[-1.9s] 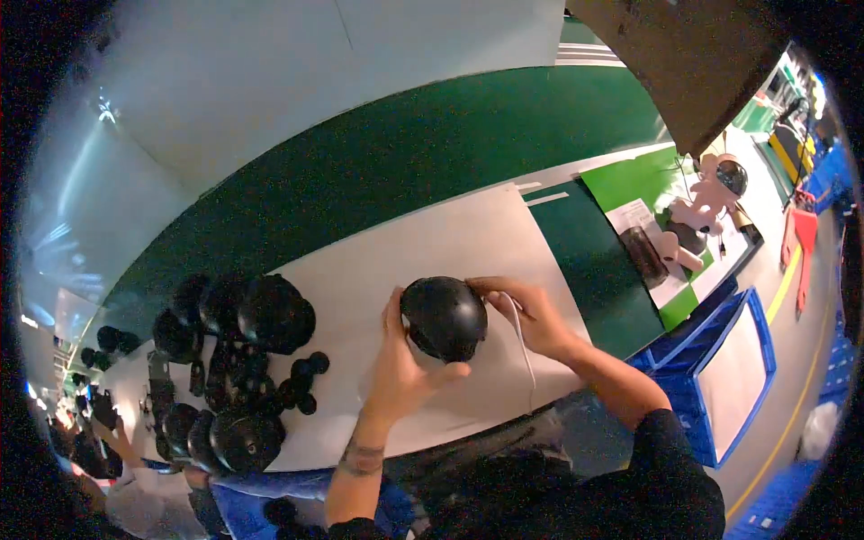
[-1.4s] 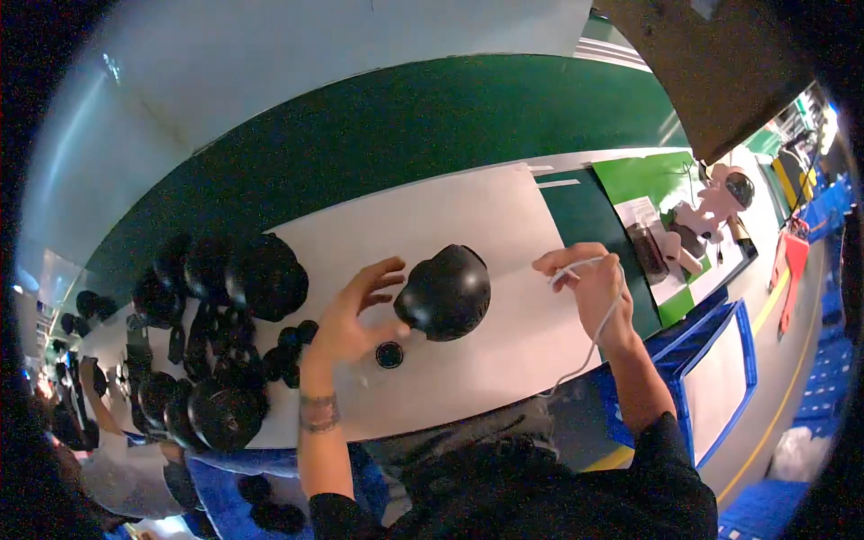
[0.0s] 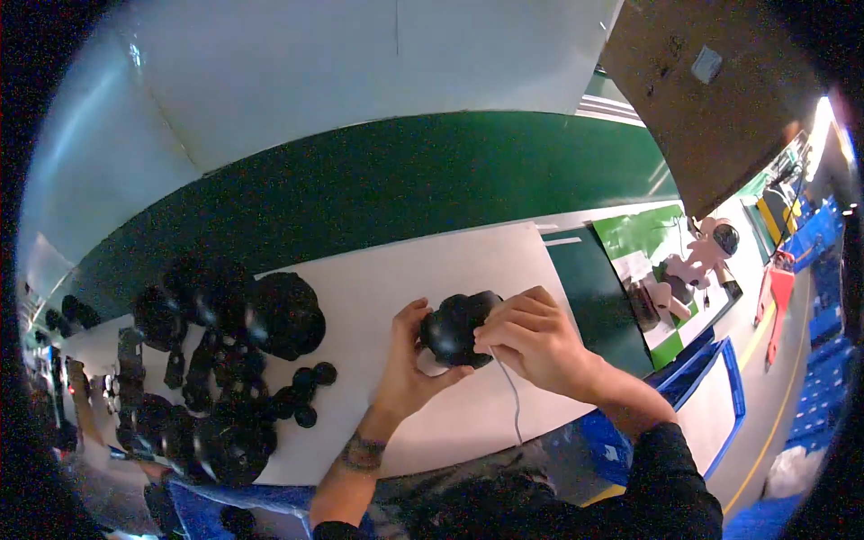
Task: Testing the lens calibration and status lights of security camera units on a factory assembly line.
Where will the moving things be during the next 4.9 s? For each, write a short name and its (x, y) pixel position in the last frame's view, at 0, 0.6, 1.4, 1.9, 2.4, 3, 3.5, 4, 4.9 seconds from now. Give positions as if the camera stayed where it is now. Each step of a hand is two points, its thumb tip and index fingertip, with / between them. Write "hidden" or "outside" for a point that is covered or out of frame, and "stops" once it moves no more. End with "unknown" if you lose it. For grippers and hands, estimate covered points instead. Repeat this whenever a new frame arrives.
white power cable: (514, 393) (495, 413) stops
white slide tray with test disc: (403, 405) (403, 405) (403, 405) (403, 405) (403, 405) (403, 405) (403, 405) (383, 405) (383, 403)
left hand: (468, 373)/(427, 308) (459, 376)/(420, 307) (446, 366)/(423, 308) (430, 354)/(421, 331) (442, 381)/(420, 304) (445, 355)/(419, 319) (394, 441)/(364, 394) (386, 426)/(362, 392) (389, 426)/(365, 396)
right hand: (490, 343)/(489, 344) (476, 366)/(483, 286) (473, 375)/(492, 297) (463, 370)/(479, 294) (470, 374)/(480, 309) (477, 376)/(485, 299) (479, 376)/(487, 293) (484, 371)/(491, 289) (488, 376)/(493, 288)

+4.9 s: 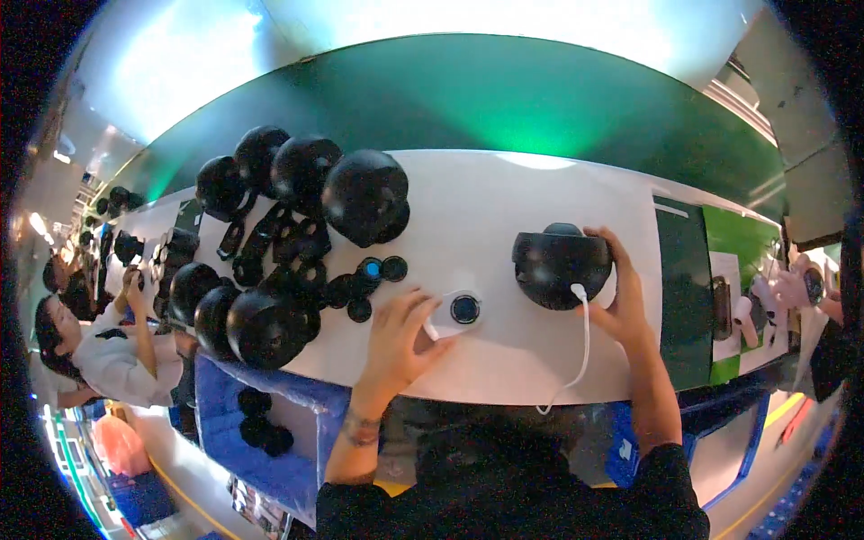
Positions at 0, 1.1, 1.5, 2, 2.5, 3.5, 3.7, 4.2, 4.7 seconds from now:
black dome-shaped projector unit: (562, 267) (554, 268) (550, 265) (534, 270) stops
left hand: (447, 340)/(434, 301) (533, 297)/(493, 237) (521, 279)/(502, 232) (467, 257)/(464, 217) (447, 247)/(437, 216) (450, 245)/(442, 218) stops
right hand: (570, 319)/(602, 229) (549, 321)/(581, 237) (544, 313)/(580, 234) (552, 316)/(585, 238) (571, 296)/(595, 244) (560, 293)/(589, 242) stops

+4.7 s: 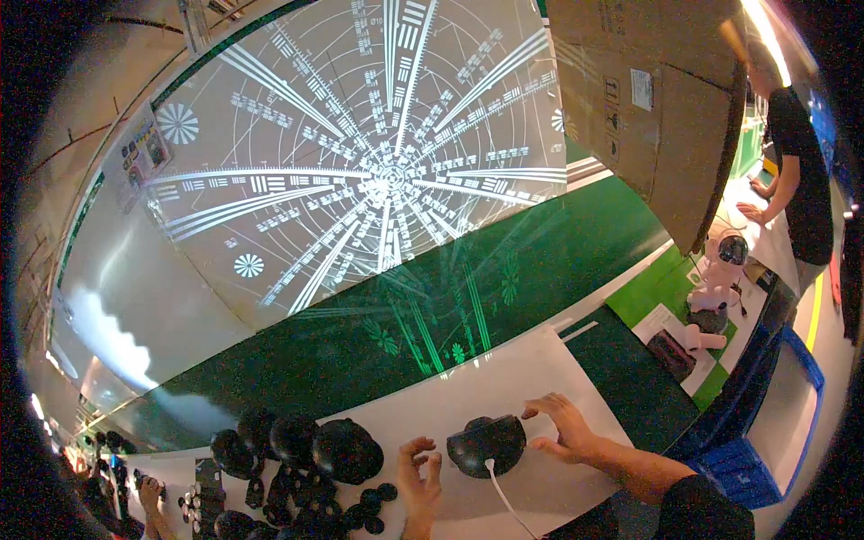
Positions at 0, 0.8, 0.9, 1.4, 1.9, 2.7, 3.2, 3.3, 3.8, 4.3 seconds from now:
left hand: (436, 453)/(425, 441) (436, 452)/(424, 440) (437, 452)/(424, 440) (435, 453)/(424, 441) (441, 458)/(426, 442) (498, 510)/(468, 443) (492, 488)/(464, 438) (489, 477)/(465, 438) (465, 467)/(448, 434) (430, 450)/(423, 432)
right hand: (525, 447)/(526, 404) (525, 448)/(526, 403) (525, 447)/(526, 403) (526, 444)/(526, 403) (528, 452)/(526, 405) (530, 492)/(504, 422) (521, 485)/(509, 411) (518, 478)/(511, 406) (535, 453)/(520, 396) (546, 420)/(533, 387)

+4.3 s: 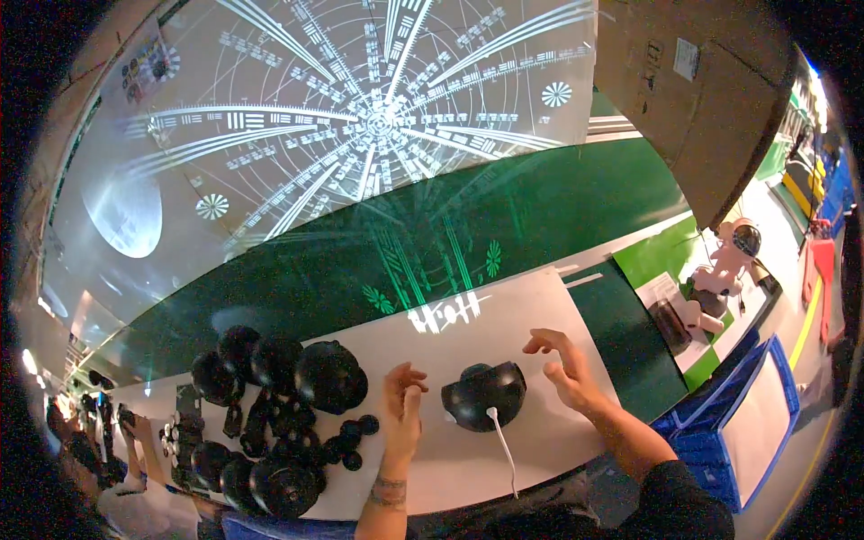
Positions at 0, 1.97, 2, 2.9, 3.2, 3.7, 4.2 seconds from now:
left hand: (415, 386)/(410, 365) (435, 397)/(422, 368) (440, 399)/(425, 368) (486, 438)/(454, 373) stops
right hand: (545, 368)/(533, 330) (538, 374)/(531, 333) (535, 374)/(529, 332) (500, 432)/(467, 387) stops

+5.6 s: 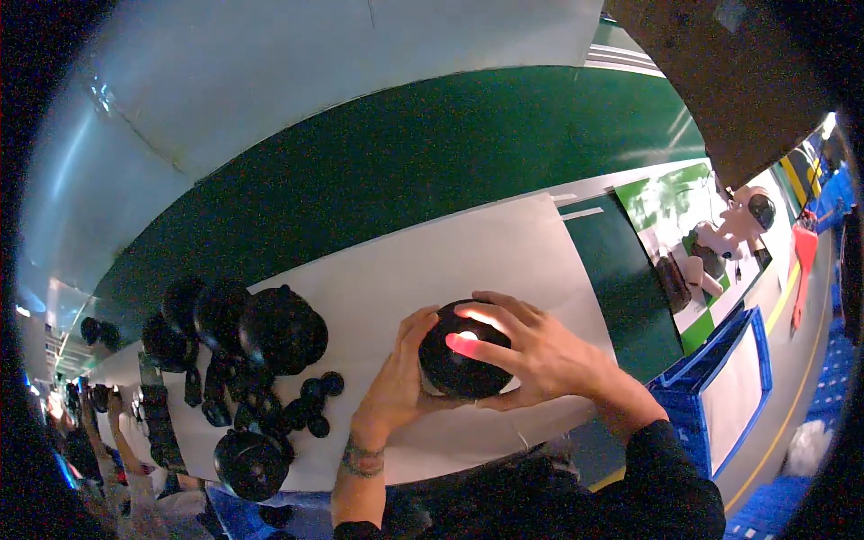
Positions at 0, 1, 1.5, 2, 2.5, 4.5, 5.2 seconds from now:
black dome-shaped projector unit: (466, 350) (467, 351) (470, 354) (480, 352) (484, 349) (459, 374) (459, 374)
white slide tray with test disc: hidden hidden hidden (426, 375) (400, 396) stops
black slide tray with round hole: hidden hidden hidden hidden hidden (349, 446) (355, 469)
left hand: (467, 398)/(438, 313) (471, 400)/(437, 311) (462, 400)/(426, 323) (414, 379)/(418, 363) (384, 413)/(369, 398) (333, 445)/(343, 420) (316, 469)/(349, 433)
right hand: (485, 392)/(456, 341) (485, 397)/(455, 343) (476, 388)/(476, 281) (486, 372)/(492, 276) (497, 363)/(497, 268) (372, 480)/(359, 473) (353, 393)/(332, 370)

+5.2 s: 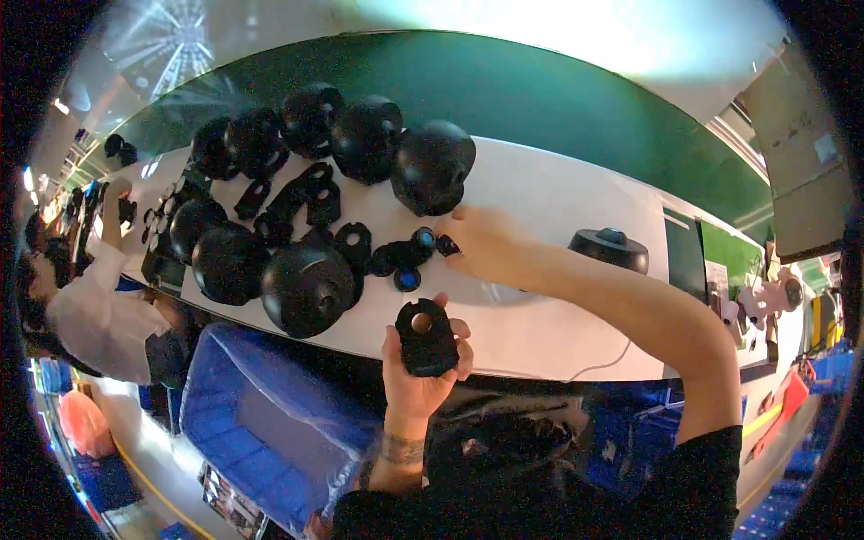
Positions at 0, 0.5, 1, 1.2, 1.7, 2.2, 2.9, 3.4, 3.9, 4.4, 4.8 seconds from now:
black slide tray with round hole: (427, 339) (489, 359) (515, 361) (517, 364) (522, 366) (517, 368) (519, 374) (514, 372) (518, 371) (510, 402) (518, 382)
small round black-rimmed disc: (447, 246) (543, 334) (536, 347) (525, 350) (530, 346) (526, 347) (523, 358) (519, 356) (524, 354) (527, 384) (546, 366)
left hand: (379, 324)/(440, 296) (437, 336)/(489, 326) (468, 340)/(526, 322) (472, 336)/(523, 322) (474, 347)/(536, 334) (474, 350)/(534, 333) (500, 372)/(523, 339) (490, 363)/(515, 345) (485, 361)/(519, 340) (499, 375)/(525, 374) (522, 429)/(510, 364)
right hand: (452, 263)/(438, 234) (548, 368)/(522, 308) (534, 376)/(525, 327) (531, 373)/(525, 332) (538, 368)/(536, 328) (529, 376)/(537, 324) (534, 378)/(538, 341) (525, 381)/(532, 336) (531, 379)/(533, 329) (549, 412)/(523, 336) (545, 406)/(553, 329)

